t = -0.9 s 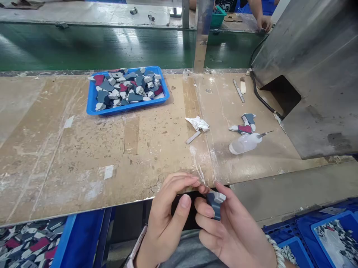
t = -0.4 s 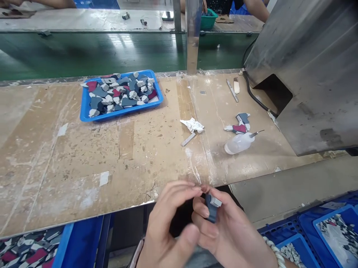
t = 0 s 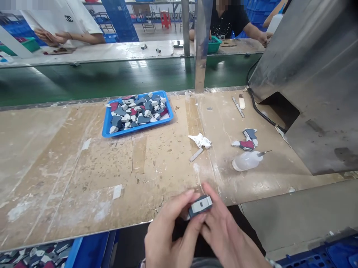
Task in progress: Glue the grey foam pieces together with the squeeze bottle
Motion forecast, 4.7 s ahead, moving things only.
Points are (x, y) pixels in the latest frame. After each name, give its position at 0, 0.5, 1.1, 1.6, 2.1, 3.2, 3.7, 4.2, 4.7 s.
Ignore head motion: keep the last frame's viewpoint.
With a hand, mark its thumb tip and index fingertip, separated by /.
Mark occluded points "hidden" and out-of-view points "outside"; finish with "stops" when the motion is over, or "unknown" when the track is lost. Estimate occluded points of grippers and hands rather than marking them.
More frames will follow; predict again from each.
grey and white foam piece: (200, 206) (196, 185) (198, 191) (199, 191) (199, 192) (203, 197) (201, 193) stops
translucent squeeze bottle with needle tip: (246, 161) (246, 161) (270, 180) (245, 184) (240, 185) (253, 193) (250, 187) (244, 187) (266, 220)
left hand: (195, 210)/(192, 194) (192, 193)/(193, 187) (188, 204)/(201, 195) (190, 206)/(201, 198) (190, 206)/(201, 198) (199, 207)/(204, 207) (193, 202)/(194, 207) (190, 198)/(190, 205) (190, 197)/(190, 205)
right hand: (230, 205)/(204, 187) (235, 169)/(250, 147) (268, 190)/(264, 174) (246, 193)/(244, 184) (245, 192)/(239, 183) (255, 196)/(246, 187) (247, 191)/(242, 182) (240, 198)/(237, 182) (257, 235)/(255, 203)

